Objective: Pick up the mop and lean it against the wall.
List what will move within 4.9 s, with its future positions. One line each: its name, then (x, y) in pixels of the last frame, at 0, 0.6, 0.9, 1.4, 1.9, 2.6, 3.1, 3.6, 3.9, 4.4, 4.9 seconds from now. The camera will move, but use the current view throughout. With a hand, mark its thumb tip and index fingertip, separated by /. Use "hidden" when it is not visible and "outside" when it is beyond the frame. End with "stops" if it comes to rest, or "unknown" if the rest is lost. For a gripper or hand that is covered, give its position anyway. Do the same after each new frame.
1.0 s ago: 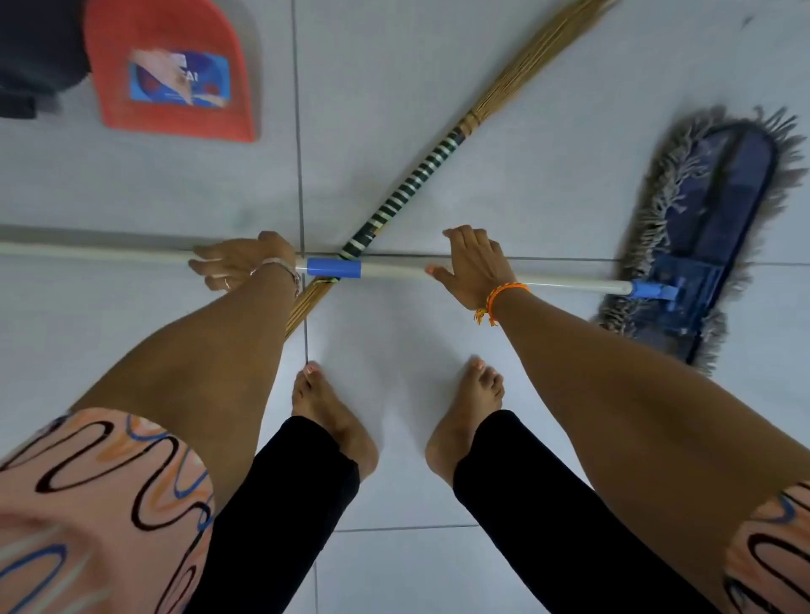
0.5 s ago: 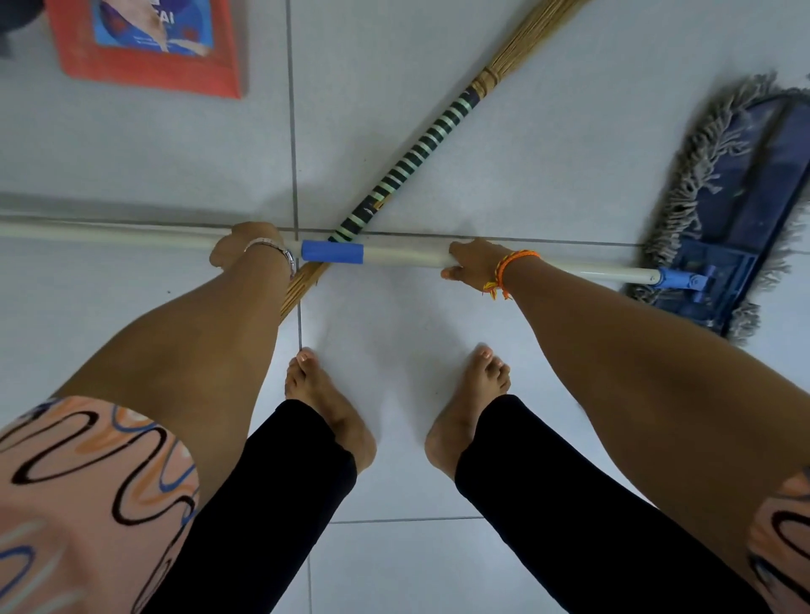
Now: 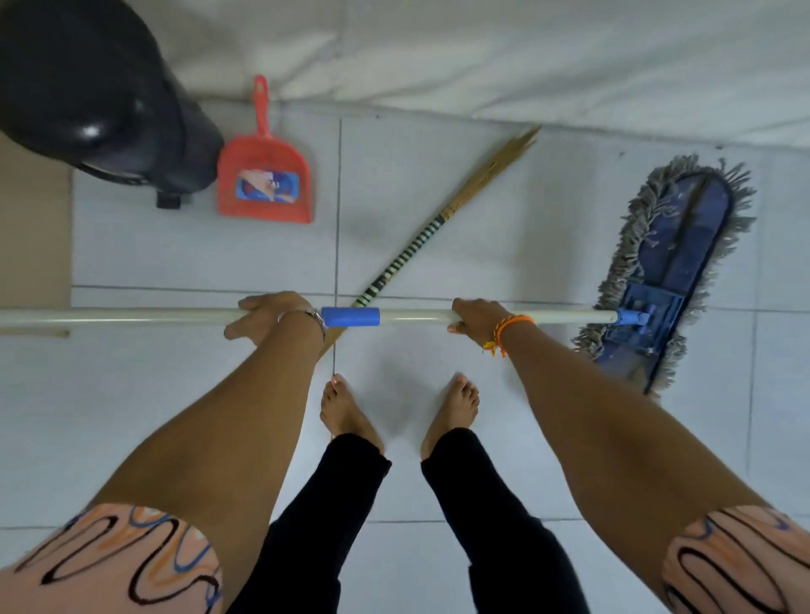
blue flat mop with white pole: (351, 317) outside hidden hidden hidden hidden outside outside outside outside outside
right hand: (452, 327)/(466, 320) (522, 290)/(537, 261) (203, 289)/(269, 286) unknown

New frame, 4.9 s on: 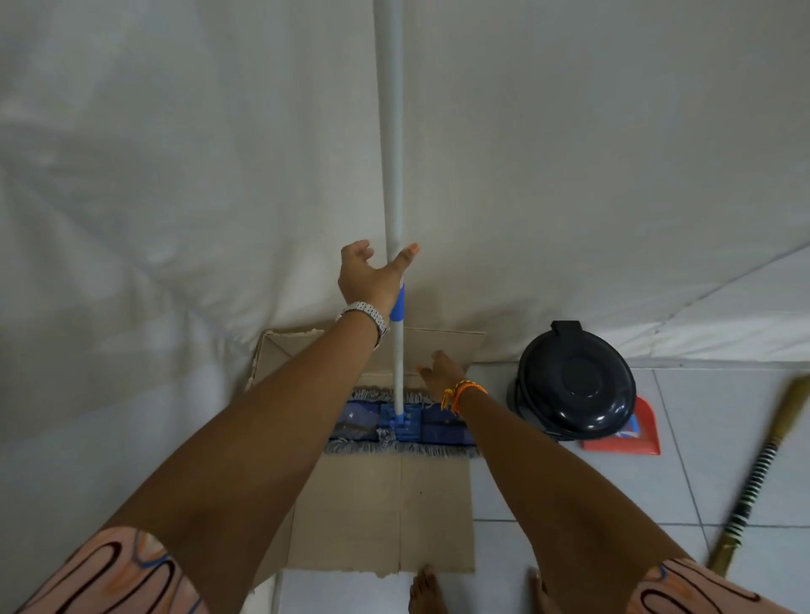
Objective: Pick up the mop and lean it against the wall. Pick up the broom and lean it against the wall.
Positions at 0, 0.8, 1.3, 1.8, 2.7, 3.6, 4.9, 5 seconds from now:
straw broom with striped handle: (754, 484) (754, 484) (754, 484) (754, 484) (754, 484) (781, 478) outside outside
left hand: (415, 241)/(372, 243) (644, 510)/(596, 494) outside outside (764, 556)/(732, 535) (757, 493)/(749, 474) outside outside
right hand: (420, 366)/(435, 358) outside outside outside (809, 498)/(780, 472) outside outside outside

